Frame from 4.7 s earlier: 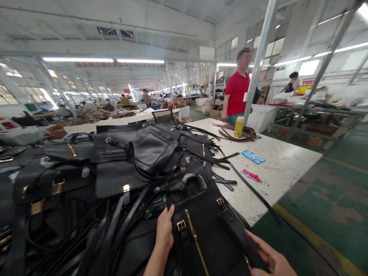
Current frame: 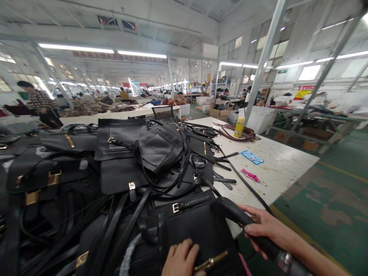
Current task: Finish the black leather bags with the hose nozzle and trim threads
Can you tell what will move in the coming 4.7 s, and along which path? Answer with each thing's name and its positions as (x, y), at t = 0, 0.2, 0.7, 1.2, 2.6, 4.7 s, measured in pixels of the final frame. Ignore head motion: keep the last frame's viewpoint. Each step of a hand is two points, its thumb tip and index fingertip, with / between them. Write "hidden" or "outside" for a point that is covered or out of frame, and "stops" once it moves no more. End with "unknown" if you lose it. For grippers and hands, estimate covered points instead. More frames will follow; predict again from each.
black hose nozzle: (239, 218) (233, 211) (232, 195) (197, 210) outside outside
right hand: (245, 229)/(234, 204) (236, 217)/(228, 200) (232, 199)/(224, 185) (199, 219)/(187, 199) outside outside

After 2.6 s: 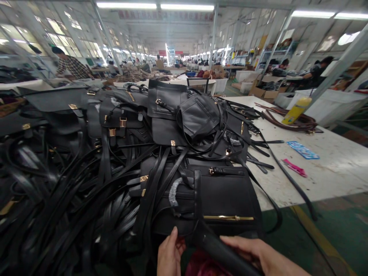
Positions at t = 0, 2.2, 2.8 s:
black hose nozzle: (221, 251) (226, 269) (236, 258)
left hand: (179, 229)/(183, 231) (198, 240)/(196, 241) (202, 237)/(199, 242)
right hand: outside/(217, 239) outside/(223, 257) outside/(237, 251)

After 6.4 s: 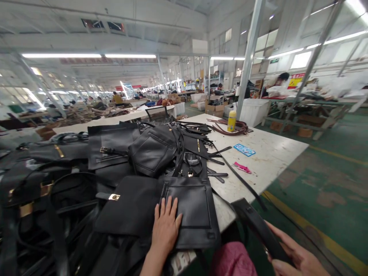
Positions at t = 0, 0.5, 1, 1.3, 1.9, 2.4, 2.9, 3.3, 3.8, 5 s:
black hose nozzle: (231, 216) (226, 203) (214, 182) (212, 181) (230, 237) (229, 235) (184, 230) (167, 263) (170, 262) hidden
black leather bag with flap and gold clasp: (158, 211) (155, 217) stops
left hand: (181, 216)/(179, 201) (206, 253)/(205, 214) (199, 244)/(208, 219) (196, 239)/(211, 224) (193, 243)/(204, 219) (196, 245)/(203, 222) (204, 246)/(206, 226) (207, 246)/(205, 226) (210, 245)/(210, 229) (149, 263)/(154, 268)

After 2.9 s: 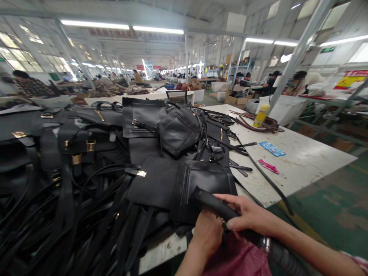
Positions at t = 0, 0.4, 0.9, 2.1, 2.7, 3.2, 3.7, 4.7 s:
black hose nozzle: (216, 205) (198, 229) (201, 229) hidden (205, 221) (213, 235) (203, 214) (209, 181)
black leather bag with flap and gold clasp: (181, 188) (181, 188) (181, 188) (181, 188) (181, 188) (181, 188) (189, 187) (197, 203)
left hand: (226, 225)/(230, 208) (227, 225)/(227, 208) (231, 225)/(231, 212) (176, 224)/(181, 230) (177, 223)/(181, 227) (176, 228)/(179, 225) (174, 213)/(177, 200) (182, 229)/(177, 210)
right hand: (229, 228)/(213, 196) (218, 255)/(193, 218) (226, 256)/(202, 215) unknown

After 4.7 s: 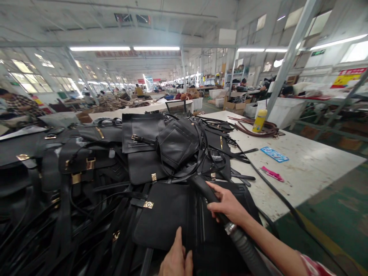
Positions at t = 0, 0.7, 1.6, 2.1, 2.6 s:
black hose nozzle: (209, 196) (224, 192) (237, 202) (321, 228) (296, 229)
black leather bag with flap and gold clasp: (193, 219) (193, 219) (193, 219) (199, 206) hidden
left hand: (184, 252)/(178, 229) (202, 231)/(203, 214) unknown
right hand: (208, 207)/(205, 183) (227, 211)/(226, 186) (242, 219)/(236, 189) (334, 253)/(329, 224) (318, 270)/(308, 230)

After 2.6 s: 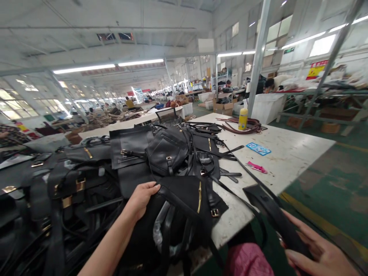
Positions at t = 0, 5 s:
black hose nozzle: (271, 216) (238, 216)
right hand: (287, 249)/(283, 215) (245, 236)/(238, 206)

